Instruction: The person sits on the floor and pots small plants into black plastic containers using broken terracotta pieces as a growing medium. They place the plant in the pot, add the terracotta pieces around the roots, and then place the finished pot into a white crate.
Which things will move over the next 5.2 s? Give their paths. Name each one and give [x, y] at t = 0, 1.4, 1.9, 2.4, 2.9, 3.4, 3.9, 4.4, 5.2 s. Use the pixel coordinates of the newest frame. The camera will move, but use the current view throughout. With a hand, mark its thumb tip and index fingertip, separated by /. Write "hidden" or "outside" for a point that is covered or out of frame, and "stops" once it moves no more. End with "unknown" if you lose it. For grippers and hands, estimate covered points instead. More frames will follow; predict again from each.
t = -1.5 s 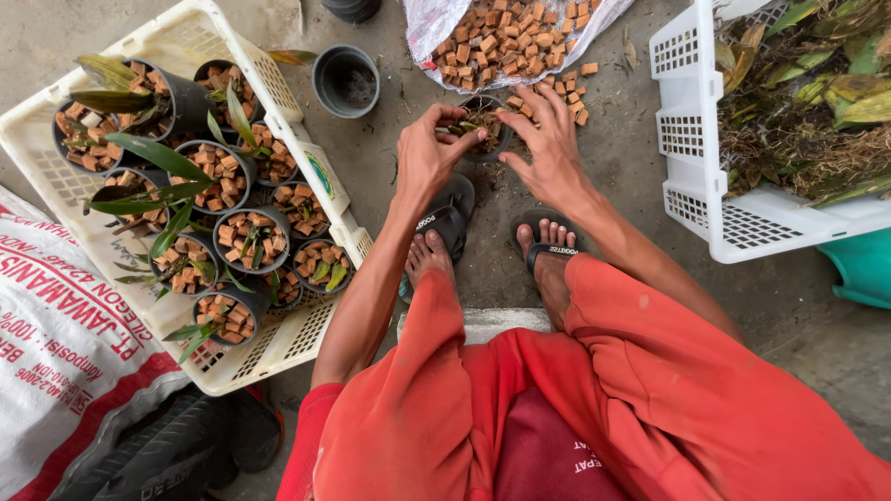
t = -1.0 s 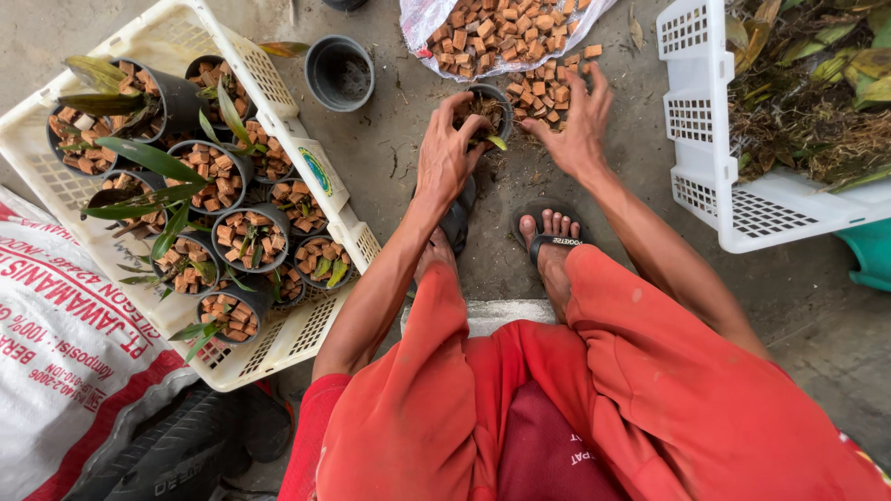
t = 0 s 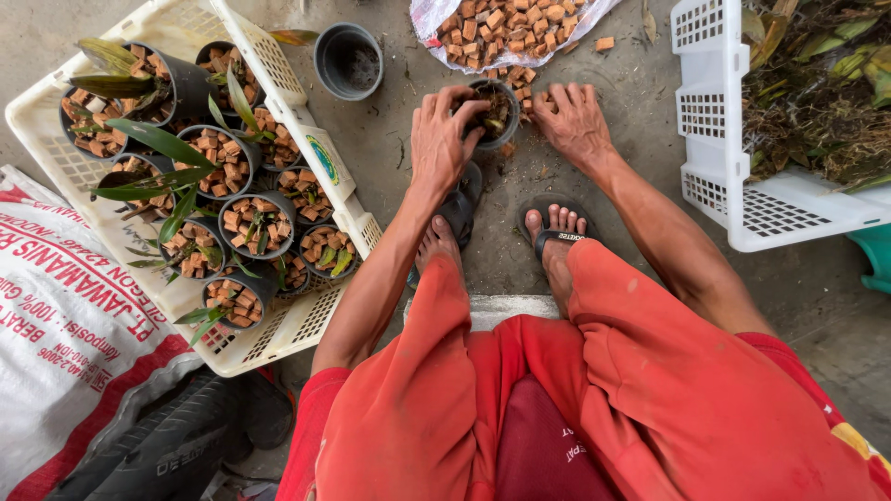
handful of terracotta pieces: hidden hidden hidden [535, 15] [509, 88] [529, 102] hidden hidden hidden
left hand: [478, 132]/[482, 101] [479, 135]/[474, 101] [460, 116]/[444, 108] [479, 107]/[460, 104] [476, 118]/[463, 104] [486, 124]/[470, 109] [497, 147]/[496, 100] [507, 125]/[499, 99] [509, 114]/[495, 100]
right hand: [542, 114]/[540, 96] [510, 128]/[512, 102] unknown

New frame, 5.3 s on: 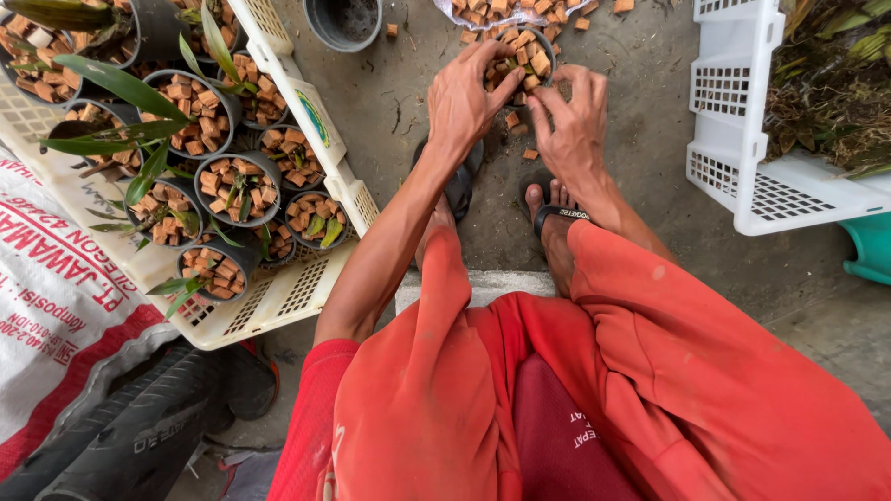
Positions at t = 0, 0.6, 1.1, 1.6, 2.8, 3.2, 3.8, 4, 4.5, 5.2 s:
left hand: [520, 74]/[505, 57] [522, 83]/[508, 53] [522, 82]/[509, 58] [517, 87]/[503, 55] [491, 67]/[491, 38] [493, 83]/[476, 45] [493, 89]/[474, 55] [497, 86]/[476, 54] [499, 85]/[465, 57] [432, 69]/[406, 49]
right hand: [532, 106]/[540, 93] [515, 128]/[528, 104] [537, 111]/[537, 104] [562, 98]/[554, 80] [556, 87]/[559, 73] [552, 91]/[553, 68] [522, 108]/[530, 83] [526, 107]/[532, 96] [537, 105]/[526, 91] [542, 47]/[542, 48]

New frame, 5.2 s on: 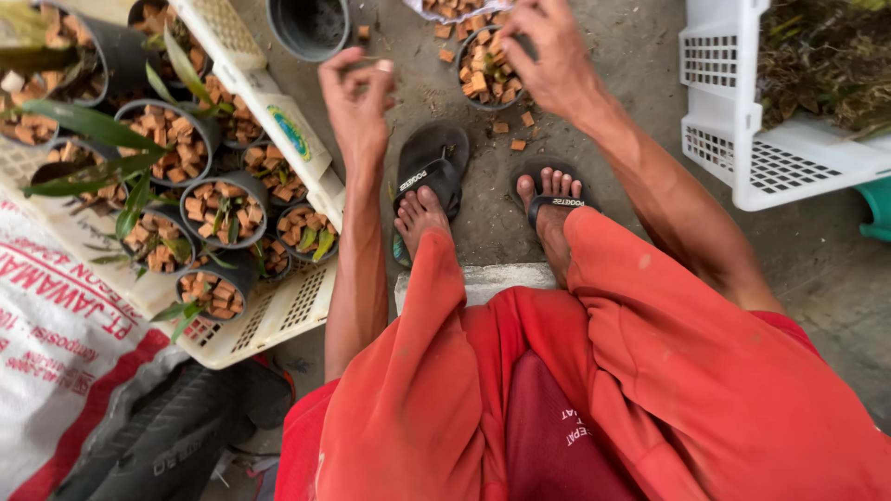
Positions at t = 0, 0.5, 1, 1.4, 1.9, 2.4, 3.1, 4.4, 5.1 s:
black plastic pot: [491, 68] [491, 68] [491, 68] [491, 68] [491, 68] [493, 68] [498, 46] [267, 280] [295, 301]
small orchid seedling: [491, 65] [491, 65] [491, 65] [491, 65] [491, 65] [492, 66] [498, 44] [265, 283] [285, 308]
left hand: [398, 75]/[371, 56] [473, 51]/[463, 34] [460, 45]/[459, 33] [468, 47]/[455, 43] [461, 54]/[457, 45] [467, 54]/[455, 51] [470, 78]/[447, 59] [259, 328]/[244, 321] [254, 350]/[244, 334]
right hand: [509, 41]/[509, 42] [515, 44]/[511, 42] [494, 50]/[486, 43] [525, 29]/[510, 37] [529, 32]/[509, 36] [547, 63]/[524, 53] [535, 65]/[543, 48] [451, 206]/[450, 203] [456, 205]/[455, 206]

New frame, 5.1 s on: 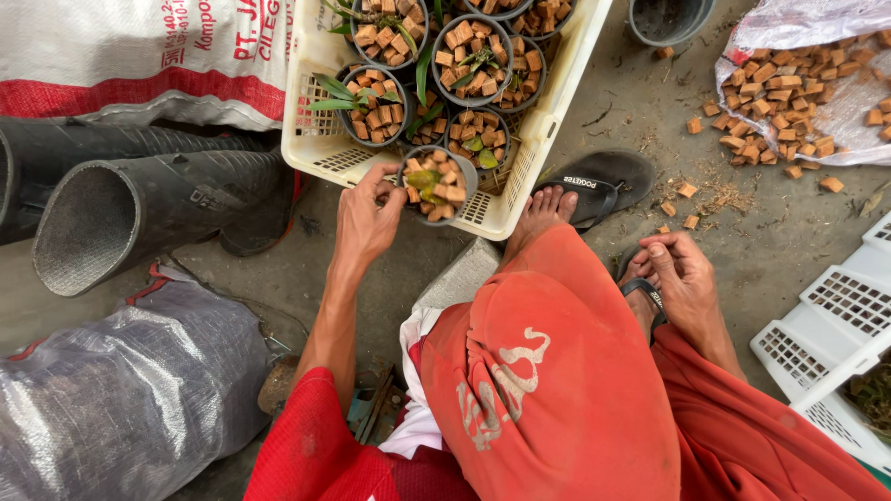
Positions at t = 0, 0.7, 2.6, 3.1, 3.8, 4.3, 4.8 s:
black plastic pot: [437, 185] [483, 191] [491, 173] stops
black plastic pot: [670, 15] [670, 15] [670, 15] [698, 35] [776, 83] [747, 107] [737, 120]
small orchid seedling: [427, 182] [482, 189] [501, 176] stops
left hand: [397, 187]/[396, 167] [451, 189]/[448, 170] [555, 85]/[548, 59] outside [763, 62]/[762, 40] [733, 90]/[726, 73] [725, 107]/[718, 88]
right hand: [654, 246]/[643, 245] [656, 245]/[645, 244] [648, 252]/[641, 248] [764, 205]/[759, 202] [863, 10]/outside [804, 45]/[859, 1] [851, 80]/[883, 57]

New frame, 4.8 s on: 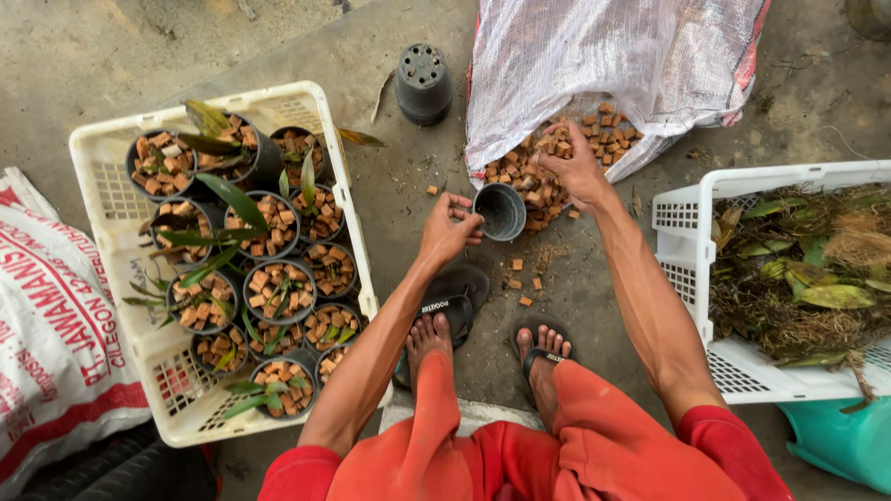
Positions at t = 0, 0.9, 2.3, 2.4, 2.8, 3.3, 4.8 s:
black plastic pot: [497, 213] [492, 233] [461, 211] [463, 216] [503, 237] [512, 227] [517, 226]
left hand: [479, 215]/[468, 203] [472, 241]/[463, 224] [437, 223]/[427, 209] [442, 227]/[432, 212] [484, 244]/[470, 238] [494, 243]/[484, 235] [545, 285]/[537, 282]
right hand: [536, 161]/[544, 137] [491, 183]/[482, 183] [503, 239]/[487, 219] [500, 236]/[483, 219] [533, 232]/[531, 225] [514, 241]/[514, 230] [869, 300]/[870, 295]

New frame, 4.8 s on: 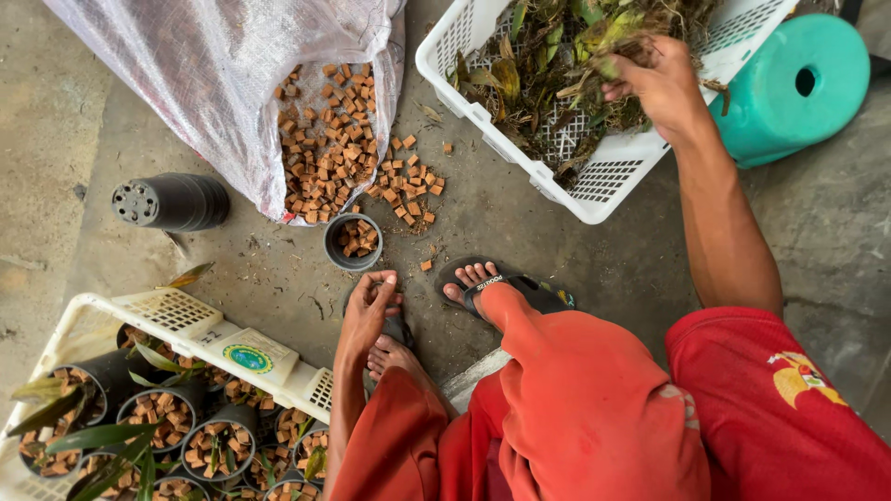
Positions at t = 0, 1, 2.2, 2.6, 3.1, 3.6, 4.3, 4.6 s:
small orchid seedling with long roots: [613, 58] [382, 216] [329, 252] [335, 244] [339, 249] [340, 244] [345, 244] [347, 250]
handful of terracotta pieces: hidden hidden hidden hidden hidden hidden [357, 154] [345, 230]
left hand: [391, 276]/[394, 273] [372, 244]/[361, 239] [331, 276]/[312, 268] [364, 264]/[309, 236] [362, 271]/[322, 232] [360, 262]/[327, 234] [359, 252]/[337, 243] [363, 255]/[337, 244]
right hand: [609, 58]/[608, 52] [480, 205]/[478, 140] [345, 250]/[345, 242] [346, 254]/[351, 240] [355, 266]/[355, 252] [343, 208]/[323, 170] [350, 170]/[343, 145] [352, 245]/[334, 221]

